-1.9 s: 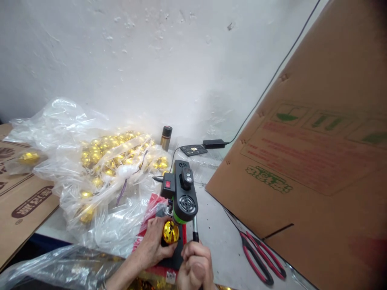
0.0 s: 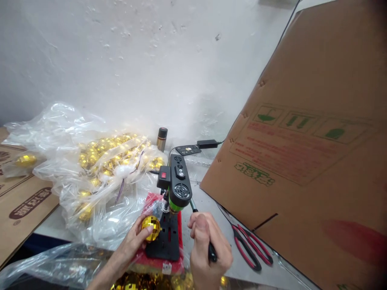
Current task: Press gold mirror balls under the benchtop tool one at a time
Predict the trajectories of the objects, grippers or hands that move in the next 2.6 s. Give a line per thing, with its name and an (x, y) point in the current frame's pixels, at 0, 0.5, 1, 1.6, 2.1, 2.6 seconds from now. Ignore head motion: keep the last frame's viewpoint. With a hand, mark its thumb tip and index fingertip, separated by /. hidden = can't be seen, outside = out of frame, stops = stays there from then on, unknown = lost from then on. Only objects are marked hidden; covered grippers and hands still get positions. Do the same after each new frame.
drill press lever with black grip: (201, 228) (201, 229) (198, 229) (193, 227) (191, 229) (190, 231)
right hand: (197, 218)/(191, 239) (198, 223)/(191, 241) (197, 230)/(188, 247) (195, 240)/(181, 250) unknown

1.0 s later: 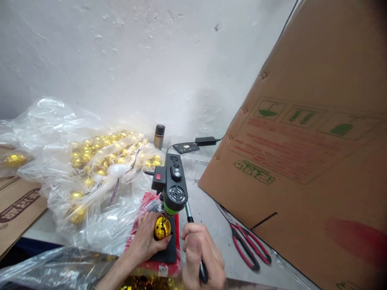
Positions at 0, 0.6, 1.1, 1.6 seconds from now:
drill press lever with black grip: (193, 234) (189, 230) (187, 232) (185, 234)
right hand: (192, 235)/(182, 254) (190, 245)/(175, 255) unknown

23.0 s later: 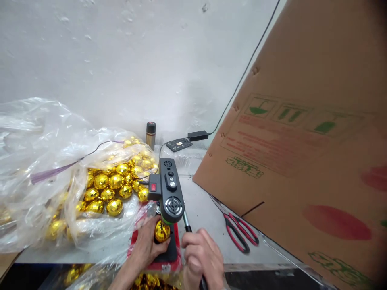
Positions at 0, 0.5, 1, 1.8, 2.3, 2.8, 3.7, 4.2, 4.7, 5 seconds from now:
gold mirror ball: (161, 231) (163, 232) (163, 230) (164, 226) (155, 281) hidden hidden hidden hidden hidden
gold mirror ball: (143, 194) (143, 194) (143, 194) (143, 194) (143, 194) (143, 194) (142, 221) (159, 228) (163, 231) (163, 232)
drill press lever with black grip: (191, 239) (187, 237) (187, 238) (183, 242) (196, 245) (191, 245) (196, 241) (194, 245) (190, 239) (188, 237)
left hand: (166, 238)/(165, 222) (165, 239)/(165, 224) (165, 238)/(165, 221) (166, 235)/(164, 217) (160, 279)/(160, 260) (150, 248)/(150, 253) (140, 216)/(145, 211) (162, 236)/(159, 218) (166, 238)/(165, 223) (166, 239)/(166, 223)
right hand: (193, 259)/(182, 262) (192, 254)/(177, 264) (192, 259)/(176, 264) (183, 260)/(173, 265) (194, 236)/(185, 258) (191, 243)/(182, 263) (194, 233)/(184, 256) (192, 238)/(183, 257) (191, 247)/(180, 263) (189, 251)/(175, 263)

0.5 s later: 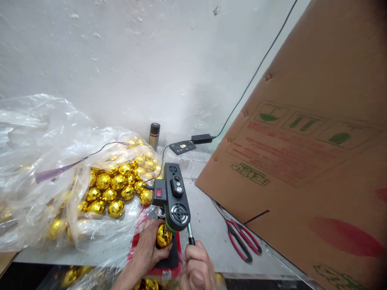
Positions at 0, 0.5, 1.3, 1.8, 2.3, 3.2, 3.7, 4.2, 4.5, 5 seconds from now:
gold mirror ball: (164, 235) (164, 233) (166, 229) (155, 286) hidden hidden hidden hidden hidden hidden
gold mirror ball: (146, 197) (146, 197) (146, 197) (146, 197) (146, 197) (143, 223) (160, 231) (164, 234) stops
drill press lever with black grip: (192, 244) (193, 241) (189, 239) (203, 239) (198, 241) (202, 238) (198, 243) (195, 242) (193, 242) (193, 239)
left hand: (166, 243)/(167, 227) (166, 242)/(166, 224) (167, 239)/(166, 220) (160, 285)/(160, 264) (152, 252)/(151, 257) (142, 218)/(146, 213) (163, 239)/(161, 221) (168, 241)/(167, 226) stops
right hand: (197, 263)/(181, 272) (198, 268)/(180, 272) (188, 268)/(176, 272) (202, 245)/(191, 269) (198, 252)/(188, 273) (201, 242)/(191, 266) (200, 248)/(190, 268) (197, 257)/(185, 272) (194, 260)/(179, 271) (194, 259)/(179, 272)

